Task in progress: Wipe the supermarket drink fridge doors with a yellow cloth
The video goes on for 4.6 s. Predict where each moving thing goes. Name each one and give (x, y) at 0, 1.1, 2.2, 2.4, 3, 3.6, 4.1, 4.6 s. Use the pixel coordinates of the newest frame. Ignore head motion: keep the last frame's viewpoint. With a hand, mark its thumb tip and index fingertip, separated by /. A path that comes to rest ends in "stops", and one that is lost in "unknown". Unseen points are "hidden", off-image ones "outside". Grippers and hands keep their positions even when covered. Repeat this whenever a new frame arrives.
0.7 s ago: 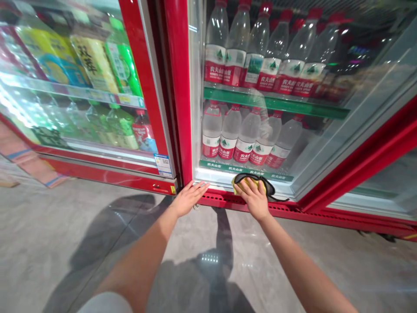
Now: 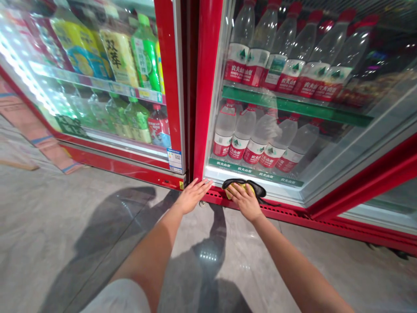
yellow cloth with black trim: (243, 190) (234, 189) (209, 180) (206, 184) (226, 182) (243, 189) (261, 193) (279, 193)
left hand: (196, 196)/(212, 186) (185, 198)/(198, 185) (176, 194)/(186, 178) (176, 194)/(185, 177) (184, 194)/(195, 177) (194, 194)/(205, 180) (204, 190)/(220, 179) (215, 189)/(233, 182)
right hand: (237, 201)/(227, 192) (227, 200)/(215, 195) (202, 191)/(192, 184) (200, 190)/(188, 185) (220, 193)/(210, 185) (236, 196)/(226, 188) (254, 199)/(243, 192) (272, 200)/(261, 193)

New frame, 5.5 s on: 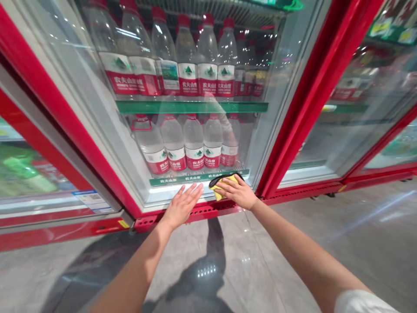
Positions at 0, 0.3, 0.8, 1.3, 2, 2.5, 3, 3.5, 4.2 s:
yellow cloth with black trim: (225, 185) (246, 188) (246, 182) (276, 168) (277, 145) (259, 193) (252, 175) (251, 175) (248, 182)
left hand: (190, 204)/(204, 191) (200, 200)/(215, 189) (204, 198)/(218, 186) (207, 195)/(220, 184) (212, 193)/(227, 182) (210, 196)/(225, 186) (209, 196)/(224, 186) (205, 198)/(220, 187) (202, 199)/(216, 188)
right hand: (226, 195)/(216, 190) (245, 195)/(237, 186) (247, 186)/(256, 169) (276, 175)/(275, 160) (273, 150)/(272, 136) (260, 197)/(255, 187) (250, 185)/(255, 167) (248, 185)/(256, 167) (246, 187)/(249, 172)

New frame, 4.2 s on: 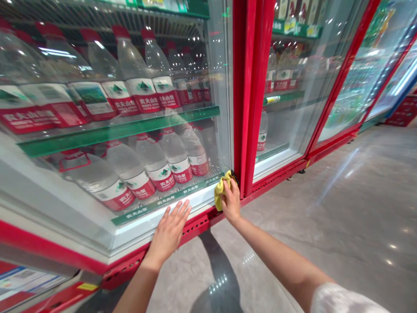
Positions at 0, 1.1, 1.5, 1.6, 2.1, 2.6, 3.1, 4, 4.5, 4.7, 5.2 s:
yellow cloth with black trim: (224, 189) (215, 186) (205, 190) (187, 186) (193, 202) (171, 221) (155, 232) (122, 250) (116, 256) (120, 261) (78, 264)
left hand: (179, 225)/(192, 207) (169, 232)/(183, 213) (161, 236)/(175, 217) (157, 239)/(170, 219) (142, 251)/(154, 228) (129, 263)/(143, 237) (109, 283)/(124, 251) (78, 312)/(94, 275) outside/(76, 288) outside/(75, 289) outside/(73, 281)
right hand: (224, 194)/(223, 179) (217, 192)/(210, 181) (206, 194)/(196, 189) (192, 193)/(182, 189) (194, 208)/(183, 208) (172, 227)/(165, 228) (156, 239)/(148, 241) (118, 265)/(93, 274) (105, 278)/(91, 278) (104, 282)/(97, 280) (84, 272)/(56, 274)

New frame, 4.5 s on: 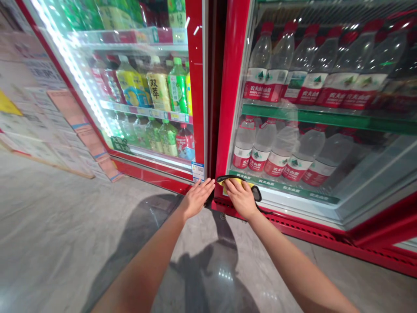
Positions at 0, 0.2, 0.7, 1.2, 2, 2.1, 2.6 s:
yellow cloth with black trim: (237, 186) (237, 190) (230, 175) (229, 167) (234, 145) (241, 150) (241, 163)
left hand: (204, 198)/(216, 185) (205, 198)/(217, 185) (206, 193)/(217, 181) (205, 186)/(214, 172) (201, 179)/(206, 160) (202, 178)/(207, 159) (210, 175)/(214, 155)
right hand: (228, 192)/(223, 186) (227, 194)/(223, 190) (230, 181)/(222, 172) (224, 174)/(215, 167) (232, 161)/(220, 149) (236, 164)/(225, 152) (236, 174)/(225, 164)

